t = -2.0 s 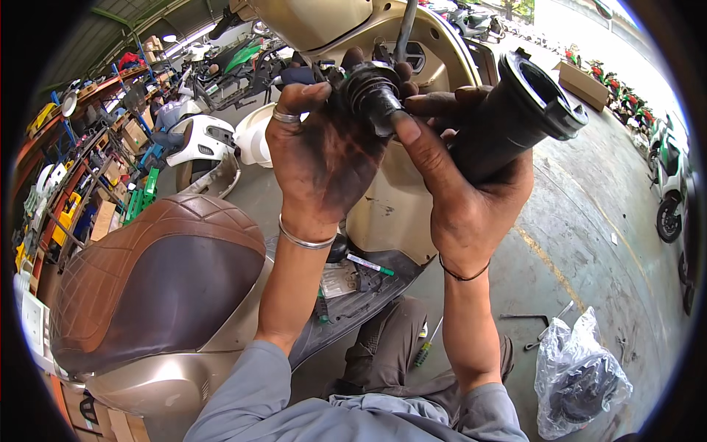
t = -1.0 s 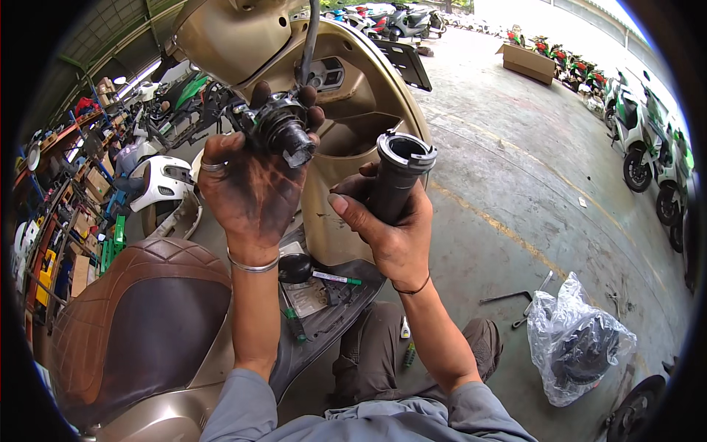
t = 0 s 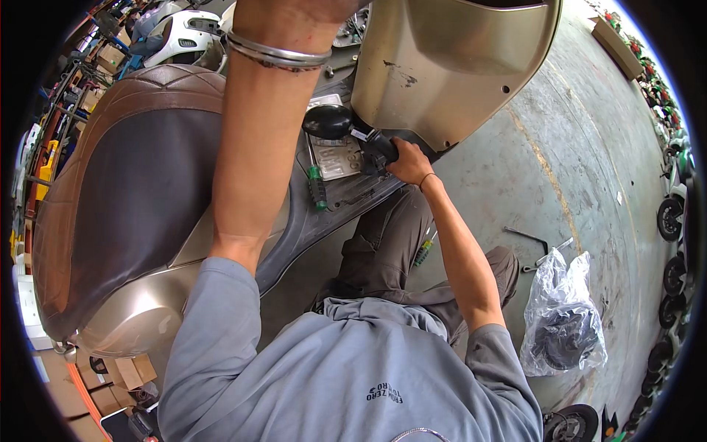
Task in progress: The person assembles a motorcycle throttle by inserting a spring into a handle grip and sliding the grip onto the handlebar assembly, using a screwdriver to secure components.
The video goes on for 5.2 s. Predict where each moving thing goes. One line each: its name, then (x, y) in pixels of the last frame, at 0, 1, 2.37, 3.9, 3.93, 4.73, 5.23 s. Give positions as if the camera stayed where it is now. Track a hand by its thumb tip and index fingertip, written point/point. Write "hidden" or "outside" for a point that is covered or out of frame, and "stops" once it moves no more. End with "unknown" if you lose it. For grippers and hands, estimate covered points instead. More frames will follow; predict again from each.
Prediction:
black throttle grip tube: (382, 146) (388, 148) (419, 181) (534, 35) (535, 36) (547, 14) (558, 51)
right hand: (392, 165)/(390, 143) (389, 165)/(396, 140) (432, 189)/(418, 170) (560, 33)/(525, 13) (561, 33)/(526, 13) (584, 6)/outside (590, 53)/(538, 16)

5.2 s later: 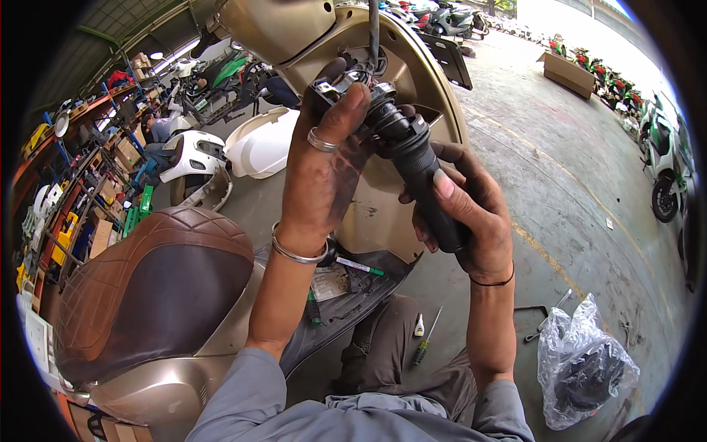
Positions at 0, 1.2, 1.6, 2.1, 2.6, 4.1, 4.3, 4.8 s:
black throttle grip tube: (425, 182) (479, 274) (501, 264) (478, 277) (472, 277) (474, 286) stops
black throttle switch housing with cable: (356, 102) (386, 104) (386, 104) (386, 104) (386, 104) hidden hidden hidden
metal coil spring: (386, 118) (466, 218) (459, 214) (430, 238) (404, 248) (437, 273) stops
left hand: (329, 89)/(364, 72) (452, 218)/(459, 180) (455, 220)/(454, 181) (427, 243)/(424, 215) (405, 253)/(402, 223) (431, 276)/(434, 257) stops
right hand: (437, 176)/(417, 155) (495, 279)/(476, 251) (501, 268)/(501, 240) (484, 273)/(481, 258) (470, 278)/(476, 258) (494, 280)/(497, 268) stops

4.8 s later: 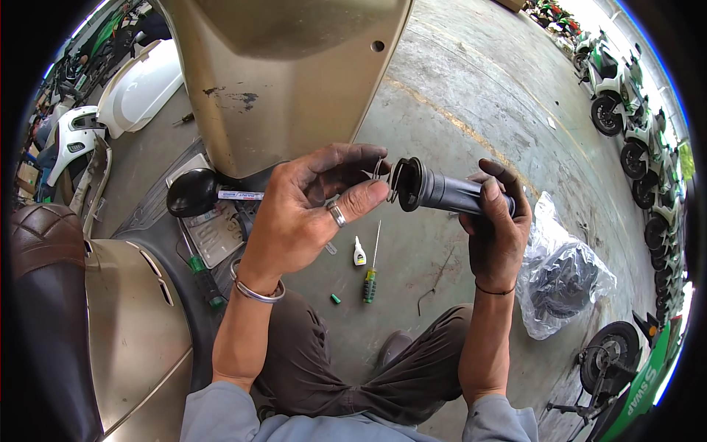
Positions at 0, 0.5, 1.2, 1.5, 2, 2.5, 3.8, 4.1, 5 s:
black throttle grip tube: (453, 193) (453, 194) (452, 195) (460, 194) (472, 193) (463, 192) (458, 200) stops
metal coil spring: (388, 180) (386, 182) (387, 184) (389, 183) (411, 181) (401, 179) (394, 185) stops
left hand: (382, 191)/(378, 157) (383, 192)/(379, 157) (383, 194)/(379, 160) (385, 193)/(380, 158) (403, 196)/(397, 168) (392, 186)/(390, 161) (390, 192)/(386, 165) (395, 195)/(386, 167) (398, 197)/(388, 162)

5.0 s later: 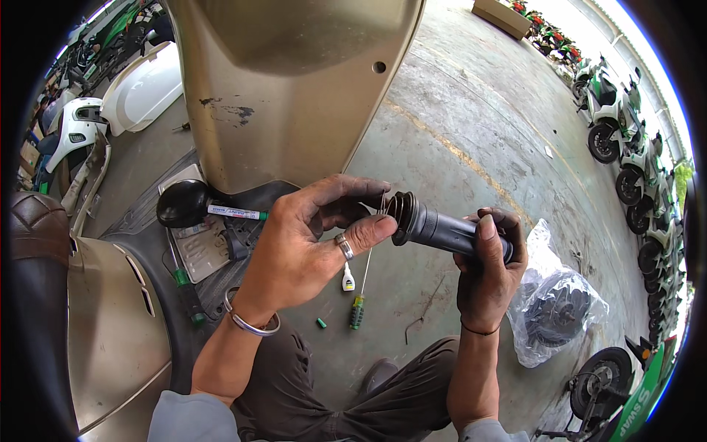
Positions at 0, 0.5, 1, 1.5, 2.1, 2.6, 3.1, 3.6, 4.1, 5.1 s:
black throttle grip tube: (449, 232) (430, 229) (426, 228) (412, 230) (423, 204) (484, 70) outside hidden hidden hidden
metal coil spring: (391, 214) (394, 209) (387, 213) (375, 217) (388, 174) outside hidden hidden hidden hidden
left hand: (391, 227)/(383, 190) (390, 242)/(389, 180) (388, 240)/(397, 190) (378, 253)/(387, 192) (321, 152)/(313, 75) unknown
right hand: (485, 219)/(481, 215) (468, 203)/(449, 215) (452, 202)/(438, 220) (438, 202)/(428, 224) (465, 195)/(439, 197) (547, 122)/(503, 81) (610, 48)/outside unknown

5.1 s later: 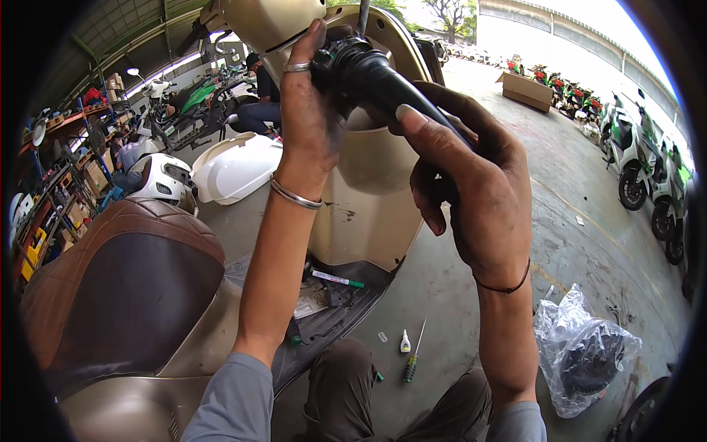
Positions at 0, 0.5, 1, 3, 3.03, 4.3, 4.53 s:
black throttle grip tube: (400, 99) (392, 87) (402, 98) (420, 110) (421, 111) (409, 100) (418, 102)
left hand: (308, 28)/(348, 30) (305, 33)/(346, 35) (311, 32)/(347, 30) (312, 40)/(346, 28) (313, 40)/(347, 28) (322, 34)/(354, 35) (327, 29)/(354, 30)
right hand: (412, 118)/(412, 102) (399, 103)/(403, 94) (420, 113)/(418, 104) (462, 107)/(422, 108) (465, 107)/(424, 107) (432, 120)/(426, 105) (419, 126)/(428, 94)

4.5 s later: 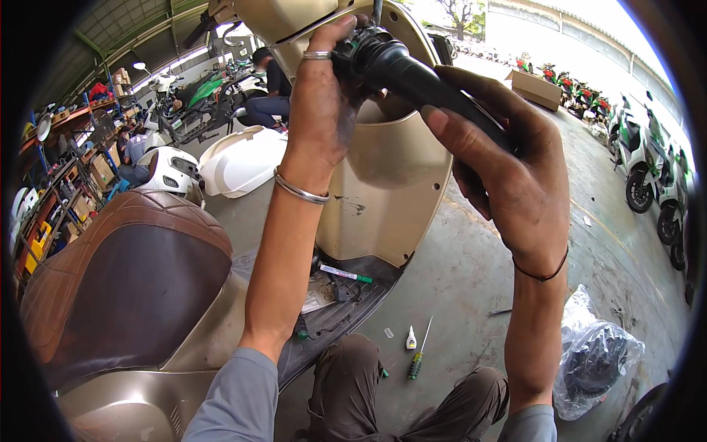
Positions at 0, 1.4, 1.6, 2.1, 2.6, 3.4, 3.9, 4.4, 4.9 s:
black throttle grip tube: (433, 94) (454, 95) (452, 95) (437, 83) (429, 77) (423, 101) (393, 118) (389, 123) (384, 123)
black throttle switch housing with cable: (360, 53) (369, 37) (368, 29) (365, 24) (360, 25) (370, 44) (351, 57) (350, 66) (343, 62)
left hand: (339, 20)/(366, 21) outside/(375, 8) outside/(380, 11) outside/(383, 3) outside/(380, 10) (337, 9)/(364, 23) (326, 19)/(358, 23) (326, 30)/(356, 30) (315, 32)/(352, 32)
right hand: (436, 117)/(442, 86) (491, 90)/(450, 93) (498, 86)/(438, 86) (474, 77)/(431, 93) (429, 98)/(441, 71) (419, 124)/(432, 97) (382, 150)/(408, 101) (378, 151)/(406, 104) (375, 153)/(400, 97)

